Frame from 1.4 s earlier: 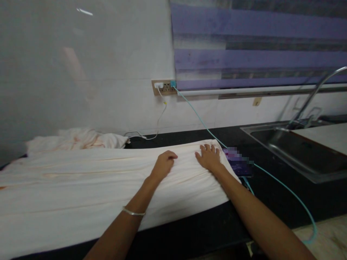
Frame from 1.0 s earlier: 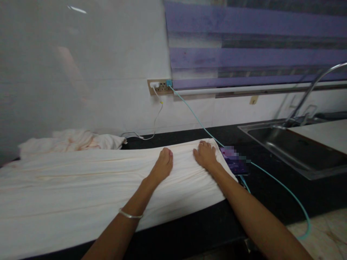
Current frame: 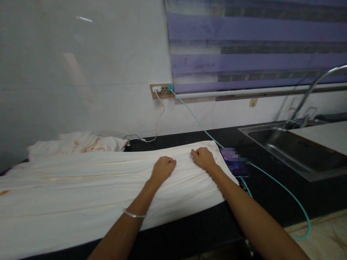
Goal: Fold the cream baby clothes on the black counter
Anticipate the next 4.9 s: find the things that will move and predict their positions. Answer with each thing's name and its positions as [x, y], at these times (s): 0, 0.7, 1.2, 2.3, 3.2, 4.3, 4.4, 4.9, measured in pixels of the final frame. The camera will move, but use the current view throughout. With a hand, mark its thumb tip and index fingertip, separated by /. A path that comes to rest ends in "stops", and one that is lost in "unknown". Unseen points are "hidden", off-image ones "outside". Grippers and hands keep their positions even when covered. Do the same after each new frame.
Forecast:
cream pants: [108, 195] [115, 189] [122, 186] [115, 191] [116, 196] [117, 197] [115, 199] [109, 200]
left hand: [175, 161]/[171, 170] [179, 145]/[174, 143] [181, 145]/[181, 144] [192, 144]/[184, 154] [207, 201]/[204, 197] [220, 214]/[212, 206] [216, 214]/[211, 207] [187, 204]/[179, 202]
right hand: [192, 150]/[196, 159] [192, 154]/[196, 146] [199, 142]/[196, 138] [226, 170]/[228, 169] [243, 194]/[233, 193] [200, 148]/[194, 150] [200, 152]/[194, 154] [198, 154]/[194, 155]

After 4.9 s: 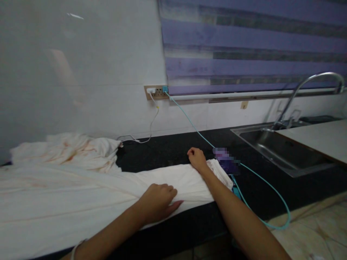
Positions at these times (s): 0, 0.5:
left hand: [180, 203]/[172, 202] [162, 223]/[164, 219]

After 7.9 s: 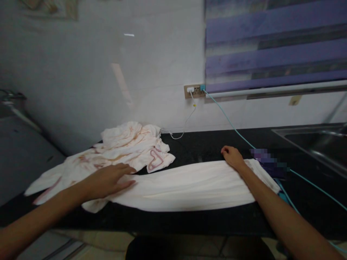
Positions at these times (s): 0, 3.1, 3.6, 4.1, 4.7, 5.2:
cream pants: [176, 188] hidden hidden [166, 190] [167, 191] [166, 182]

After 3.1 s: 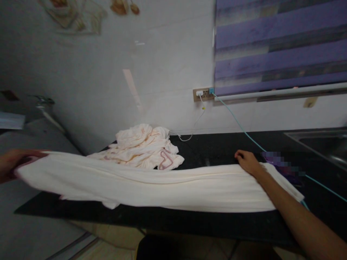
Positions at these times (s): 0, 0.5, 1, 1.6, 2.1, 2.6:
cream pants: hidden hidden [175, 190] [178, 191] [178, 182] [183, 199]

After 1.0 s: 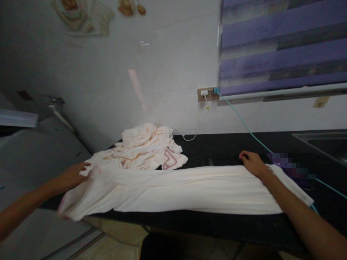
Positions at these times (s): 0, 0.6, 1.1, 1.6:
cream pants: [179, 189] [182, 190] [182, 181] [187, 198]
left hand: [101, 172]/[100, 167] [165, 178]/[158, 176] [166, 162]/[157, 162] [139, 188]/[131, 190]

